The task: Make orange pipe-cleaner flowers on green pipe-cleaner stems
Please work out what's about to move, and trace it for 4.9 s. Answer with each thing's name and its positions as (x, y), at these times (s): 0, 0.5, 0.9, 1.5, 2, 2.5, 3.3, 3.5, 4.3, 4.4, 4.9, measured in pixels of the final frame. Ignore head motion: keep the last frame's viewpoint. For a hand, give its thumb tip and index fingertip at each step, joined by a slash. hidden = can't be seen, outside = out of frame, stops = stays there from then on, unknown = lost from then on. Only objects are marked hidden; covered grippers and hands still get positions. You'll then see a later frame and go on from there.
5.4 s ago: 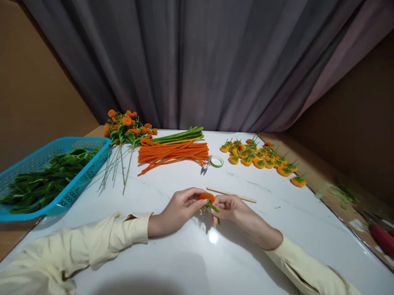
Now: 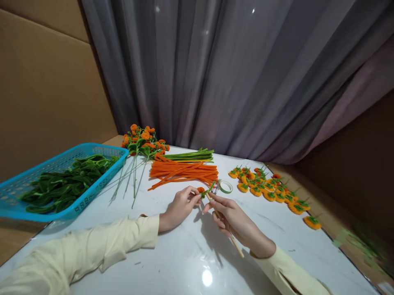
orange pipe-cleaner flower with green stem: (203, 193) (204, 195) (205, 197) (204, 198) (206, 199) (206, 198) (205, 200) (204, 200) (207, 194) stops
thin wooden stick: (227, 228) (227, 230) (228, 233) (224, 220) hidden hidden hidden hidden hidden hidden hidden
left hand: (202, 195)/(199, 197) (201, 199)/(201, 203) (203, 201)/(202, 204) (206, 200)/(202, 202) (204, 201)/(203, 204) (207, 199)/(204, 202) (206, 197)/(205, 201) (208, 193)/(207, 201) (210, 194)/(212, 196) (209, 192)/(211, 195) (212, 195)/(211, 203)
right hand: (208, 201)/(203, 202) (206, 203)/(203, 204) (207, 204)/(208, 214) (212, 209)/(212, 217) (209, 207)/(204, 202) (214, 207)/(210, 215) (217, 207)/(206, 209) (218, 208)/(207, 212) (216, 201)/(210, 206) (216, 201)/(210, 205) (218, 202)/(213, 211)

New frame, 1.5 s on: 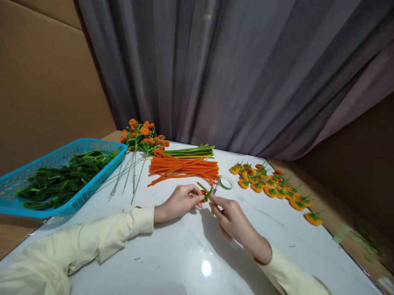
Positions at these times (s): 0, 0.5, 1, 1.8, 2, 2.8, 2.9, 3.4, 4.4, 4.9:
orange pipe-cleaner flower with green stem: (205, 194) (206, 196) (207, 195) (205, 197) (205, 197) (208, 191) (208, 190) (208, 192) (208, 203) (212, 213)
thin wooden stick: (225, 217) hidden hidden hidden hidden hidden hidden hidden (250, 223) (247, 224)
left hand: (207, 196)/(202, 199) (205, 198)/(204, 201) (208, 196)/(204, 199) (207, 194)/(206, 197) (209, 190)/(208, 197) (211, 190)/(213, 192) (210, 189)/(212, 192) (213, 192)/(212, 199) (209, 202)/(215, 211) (214, 214)/(213, 222)
right hand: (213, 206)/(212, 214) (210, 204)/(205, 198) (215, 204)/(211, 212) (219, 203)/(207, 206) (220, 205)/(208, 208) (217, 198)/(211, 203) (217, 198)/(211, 201) (220, 198)/(214, 208) (235, 221)/(221, 213) (230, 216)/(215, 209)

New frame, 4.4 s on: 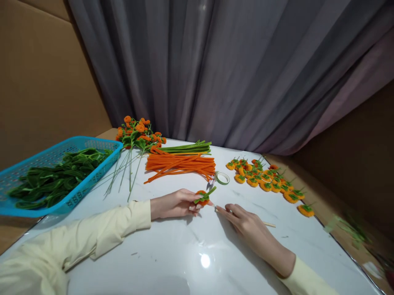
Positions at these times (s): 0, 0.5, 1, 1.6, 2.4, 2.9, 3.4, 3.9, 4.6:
orange pipe-cleaner flower with green stem: (203, 197) (207, 208) (206, 208) (211, 223) (211, 228) (211, 222) stops
left hand: (204, 196)/(210, 205) (208, 209)/(208, 216) (206, 208)/(206, 214) (211, 220)/(216, 233) (216, 218)/(207, 235) (214, 215)/(211, 225) (212, 222)/(212, 225) (212, 221)/(211, 226) (211, 220)/(214, 229)
right hand: (230, 215)/(216, 208) (224, 210)/(209, 204) (217, 209)/(209, 212) (222, 225)/(217, 228) (227, 231)/(215, 232) (226, 226)/(215, 225) stops

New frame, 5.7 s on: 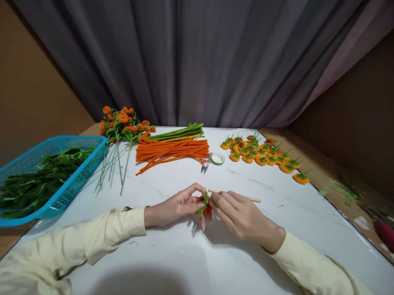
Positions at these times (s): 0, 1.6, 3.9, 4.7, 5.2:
left hand: (205, 202)/(206, 200) (204, 198)/(207, 196) (186, 195)/(194, 190) (205, 219)/(212, 207) (208, 219)/(211, 206)
right hand: (216, 210)/(212, 208) (224, 219)/(215, 212) (221, 224)/(209, 217) (228, 198)/(219, 198) (215, 212)/(212, 217)

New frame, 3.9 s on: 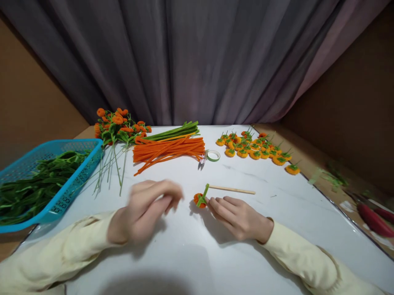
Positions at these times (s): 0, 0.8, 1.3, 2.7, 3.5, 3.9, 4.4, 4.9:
orange pipe-cleaner flower with green stem: (200, 200) (201, 206) (203, 206) (205, 206) (206, 206) (207, 208) (206, 207) (207, 221)
left hand: (184, 190)/(192, 185) (203, 212)/(209, 201) (205, 211)/(208, 200) (198, 211)/(205, 206) (199, 209)/(205, 205) (201, 217)/(210, 215) (204, 208)/(204, 203) (209, 216)/(206, 214)
right hand: (218, 216)/(207, 210) (224, 191)/(215, 191) (212, 204)/(209, 209) (213, 202)/(212, 210) (211, 202)/(212, 211) (209, 208)/(213, 215) (220, 201)/(215, 208) (212, 210)/(203, 212)

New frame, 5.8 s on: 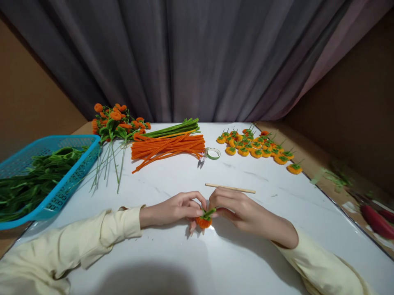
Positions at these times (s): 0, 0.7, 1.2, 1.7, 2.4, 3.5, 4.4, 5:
orange pipe-cleaner flower with green stem: (204, 220) (205, 211) (204, 211) (199, 211) (197, 197) (191, 190) (195, 192) (195, 198)
thin wooden stick: (230, 188) (230, 188) (230, 188) (231, 192) (221, 189) (205, 211) (212, 204) (217, 205)
left hand: (206, 212)/(204, 211) (204, 208)/(205, 201) (204, 206)/(203, 205) (199, 204)/(204, 207) (196, 197)/(202, 195) (189, 200)/(199, 191) (190, 200)/(200, 180) (196, 198)/(202, 193)
right hand: (215, 208)/(212, 218) (216, 200)/(213, 205) (226, 183)/(222, 185) (230, 190)/(222, 193) (212, 186)/(209, 188) (190, 188)/(195, 204) (201, 201)/(202, 206) (215, 203)/(203, 205)

